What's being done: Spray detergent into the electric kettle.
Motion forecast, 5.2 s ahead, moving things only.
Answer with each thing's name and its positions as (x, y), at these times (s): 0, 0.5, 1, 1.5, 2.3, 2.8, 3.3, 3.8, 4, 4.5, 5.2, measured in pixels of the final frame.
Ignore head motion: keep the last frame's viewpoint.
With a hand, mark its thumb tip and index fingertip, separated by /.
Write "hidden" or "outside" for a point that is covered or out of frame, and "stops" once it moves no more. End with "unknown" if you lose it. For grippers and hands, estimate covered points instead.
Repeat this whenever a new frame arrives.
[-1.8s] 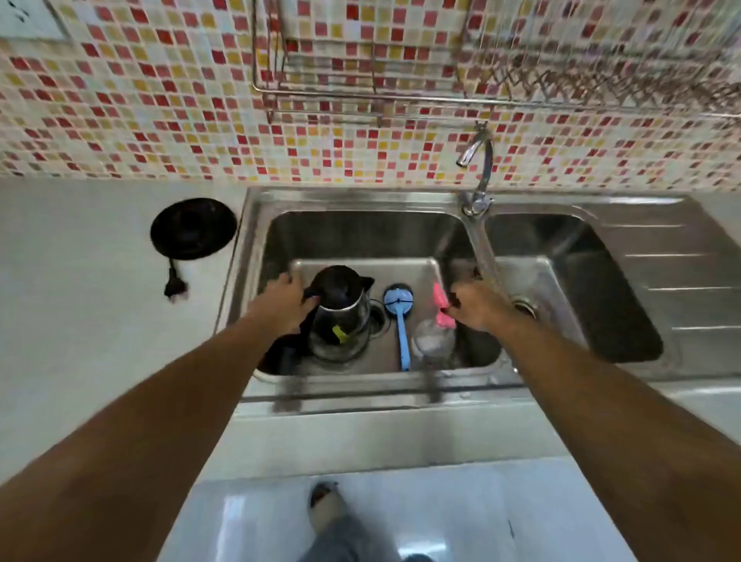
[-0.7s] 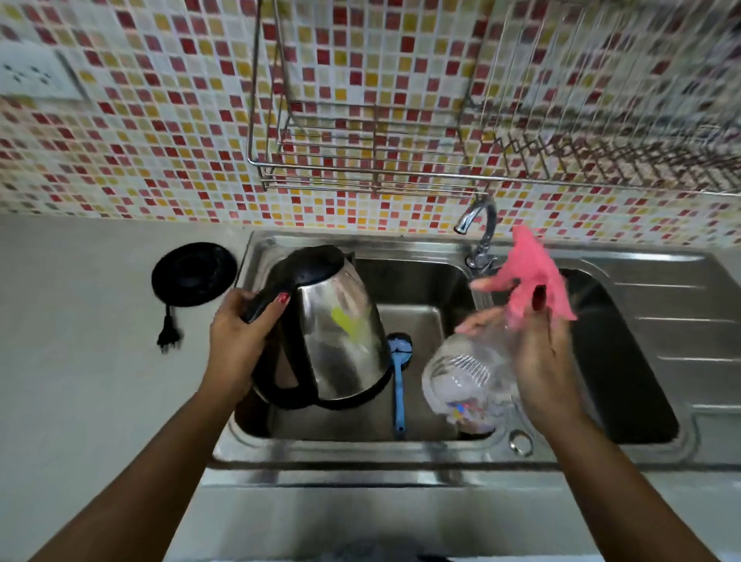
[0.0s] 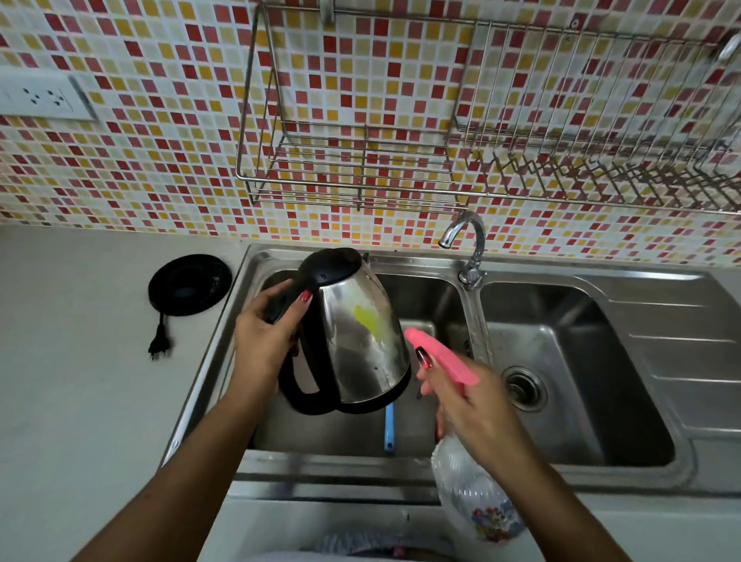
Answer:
steel electric kettle with black lid and handle: (351, 333) (352, 333) (348, 335) (345, 333) (347, 373) (344, 374) (348, 373) (336, 373) (344, 377) (346, 384) (348, 382)
clear spray bottle with pink trigger: (469, 454) (480, 463) (482, 466) (486, 463) (461, 479) (453, 473) (451, 472) (439, 442) (442, 422) stops
left hand: (306, 295)/(296, 282) (308, 298)/(301, 283) (304, 298)/(301, 284) (301, 300)/(298, 287) (331, 374)/(330, 342) (345, 340)/(335, 317) (357, 345)/(351, 321) (293, 353)/(284, 332) (294, 379)/(290, 346) (298, 389)/(294, 355) (298, 388)/(294, 354)
right hand: (425, 364)/(414, 380) (437, 370)/(424, 390) (438, 370)/(430, 396) (441, 376)/(435, 399) (414, 397)/(418, 417) (414, 395)/(415, 408) (408, 393)/(412, 411) (380, 374)/(391, 393) (364, 388)/(385, 399) (361, 389)/(388, 406) (367, 385)/(391, 403)

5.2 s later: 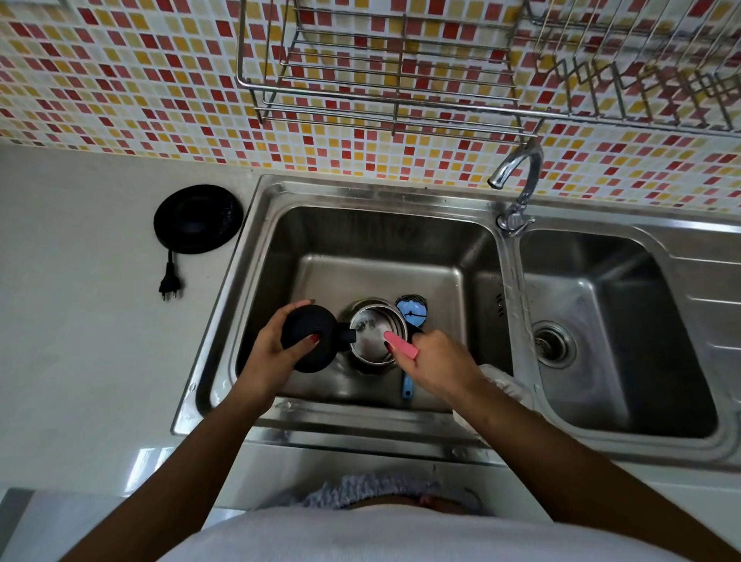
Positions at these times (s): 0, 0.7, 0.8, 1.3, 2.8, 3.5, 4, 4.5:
steel electric kettle with black lid and handle: (370, 337) (375, 347) (377, 352) stops
clear spray bottle with pink trigger: (472, 388) (482, 400) (484, 401) (484, 398) (487, 398) (493, 407) (482, 398) (473, 390)
left hand: (316, 340)/(313, 305) (320, 367)/(324, 327) (321, 376)/(327, 336) (318, 378)/(326, 338) stops
right hand: (391, 341)/(416, 359) (409, 323)/(413, 351) (407, 326)/(410, 352) (408, 333)/(431, 359) (411, 345)/(436, 366) (425, 336)/(447, 367) (409, 327)/(429, 357) (409, 318)/(420, 342)

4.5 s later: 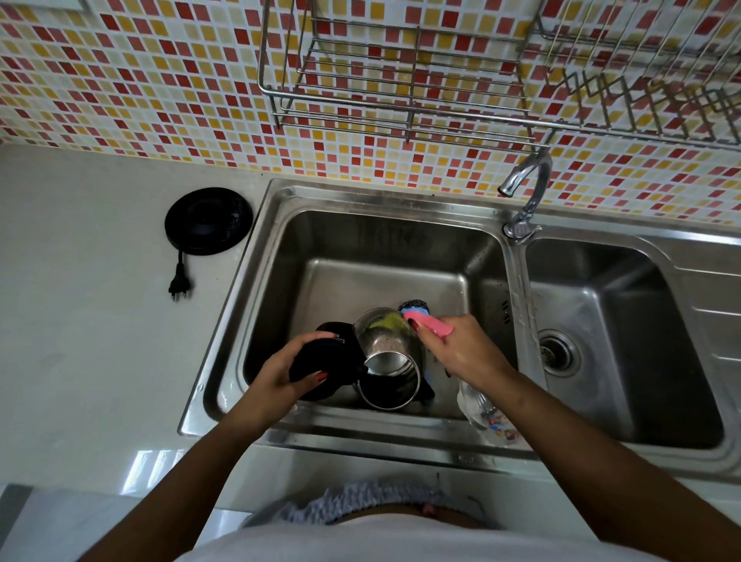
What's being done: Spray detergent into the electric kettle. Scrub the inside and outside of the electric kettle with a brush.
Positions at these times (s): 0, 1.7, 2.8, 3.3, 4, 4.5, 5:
steel electric kettle with black lid and handle: (381, 357) (365, 318) (370, 290) (364, 283) (360, 279) (376, 299) (404, 326)
clear spray bottle with pink trigger: (480, 396) (453, 352) stops
blue scrubbing brush: (415, 311) (414, 337) (439, 269) (448, 338) (462, 325) (496, 327) (476, 297)
left hand: (323, 378)/(332, 339) (345, 315)/(310, 306) (320, 216)/(313, 256) (304, 211)/(296, 244) (285, 227)/(282, 242) (327, 280)/(308, 258) (382, 319)/(363, 294)
right hand: (418, 323)/(429, 347) (408, 334)/(413, 334) (444, 305)/(432, 268) (468, 370)/(442, 328) (464, 323)/(444, 304) (468, 276)/(449, 299) (443, 294)/(424, 256)

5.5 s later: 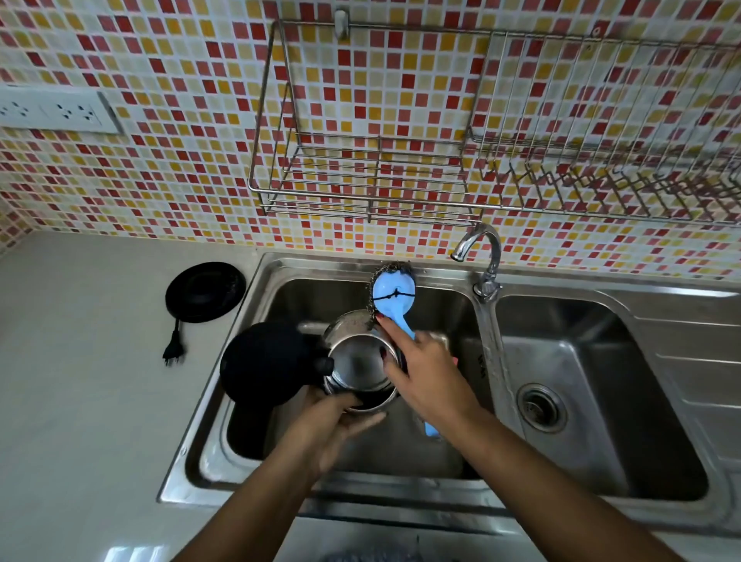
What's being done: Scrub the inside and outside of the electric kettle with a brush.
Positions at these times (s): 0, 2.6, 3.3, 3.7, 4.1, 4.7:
steel electric kettle with black lid and handle: (357, 362) (353, 360) (362, 381) (355, 402) (361, 395) (354, 397)
blue scrubbing brush: (405, 333) (425, 301) (402, 330) (434, 374) (421, 359) (374, 377)
left hand: (367, 401)/(365, 374) (313, 414)/(322, 406) (330, 429)/(344, 407) (343, 420)/(336, 407) (355, 384)/(349, 395) (323, 383)/(330, 333)
right hand: (384, 351)/(380, 304) (434, 308)/(441, 302) (414, 334)/(418, 335) (448, 397)/(450, 382) (446, 372)/(430, 360) (390, 368)/(385, 365)

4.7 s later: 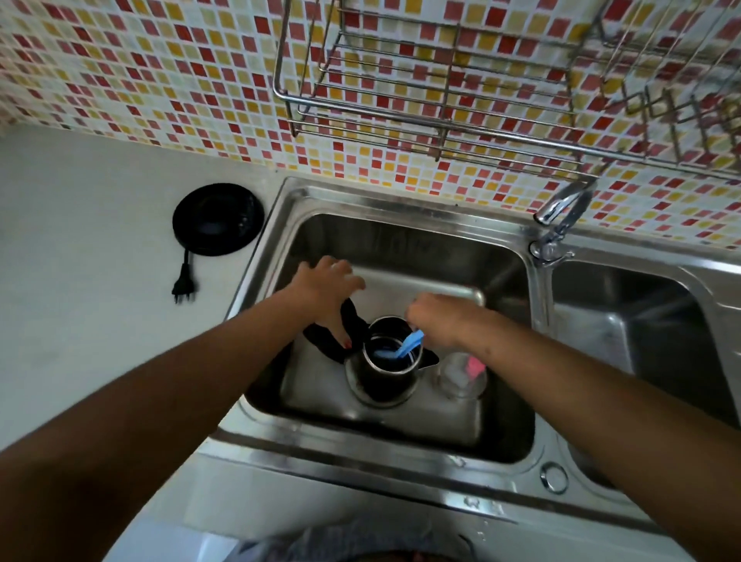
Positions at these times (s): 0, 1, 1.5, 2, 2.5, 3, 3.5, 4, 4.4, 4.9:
steel electric kettle with black lid and handle: (382, 363) (375, 398) (379, 405) (378, 396) (376, 390) (379, 391) (384, 395) (384, 395) (385, 395) (373, 371)
blue scrubbing brush: (408, 345) (388, 413) (396, 427) (397, 407) (390, 399) (397, 391) (407, 400) (412, 399) (407, 398) (420, 358)
left hand: (350, 346)/(360, 287) (345, 410)/(337, 374) (356, 407)/(347, 374) (353, 403)/(337, 377) (347, 397)/(334, 371) (354, 393)/(341, 369) (358, 400)/(344, 375) (357, 400)/(342, 377) (353, 397)/(341, 374) (353, 378)/(328, 366)
right hand: (427, 338)/(422, 333) (389, 395)/(382, 388) (399, 412)/(397, 414) (410, 395)/(407, 389) (413, 383)/(408, 376) (387, 387)/(388, 381) (406, 395)/(398, 383) (407, 401)/(403, 388) (400, 396)/(397, 383) (422, 342)/(428, 341)

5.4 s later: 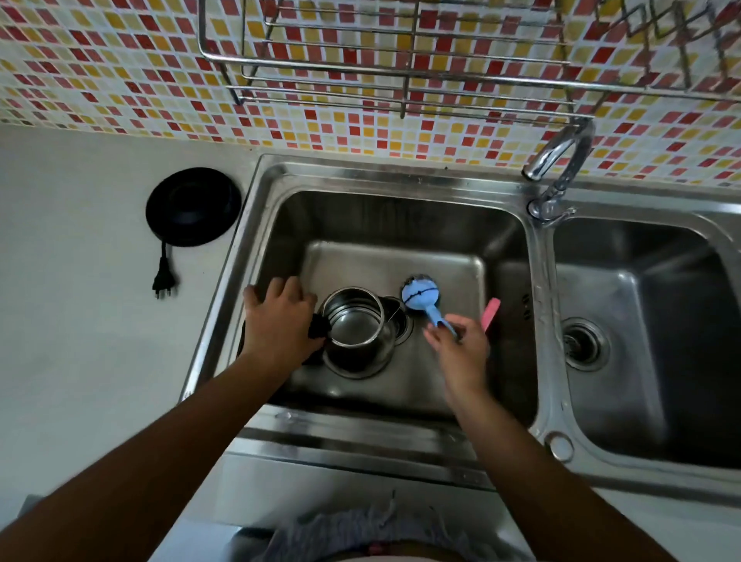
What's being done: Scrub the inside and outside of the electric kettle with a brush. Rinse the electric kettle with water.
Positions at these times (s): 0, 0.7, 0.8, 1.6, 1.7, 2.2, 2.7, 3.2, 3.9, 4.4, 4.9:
steel electric kettle with black lid and handle: (353, 331) (354, 330) (355, 331) (447, 265) (457, 263) (461, 264) (459, 260) (451, 260) (466, 249) (467, 258) (464, 264)
blue scrubbing brush: (433, 313) (451, 342) stops
left hand: (328, 337)/(315, 302) (357, 330)/(352, 332) (356, 342)/(353, 334) (425, 317)/(427, 303) (443, 314)/(440, 299) (439, 307)/(438, 289) (432, 300)/(438, 281) (428, 274)/(422, 259) (472, 187)/(450, 178) (499, 154)/(482, 188) (499, 166)/(479, 181)
right hand: (438, 327)/(439, 319) (414, 364)/(422, 351) (428, 338)/(430, 323) (507, 242)/(508, 217) (497, 237)/(490, 213) (465, 230)/(451, 215) (482, 214)/(464, 205) (443, 218)/(428, 205) (509, 210)/(500, 214) (520, 208)/(501, 226) (516, 218)/(504, 226)

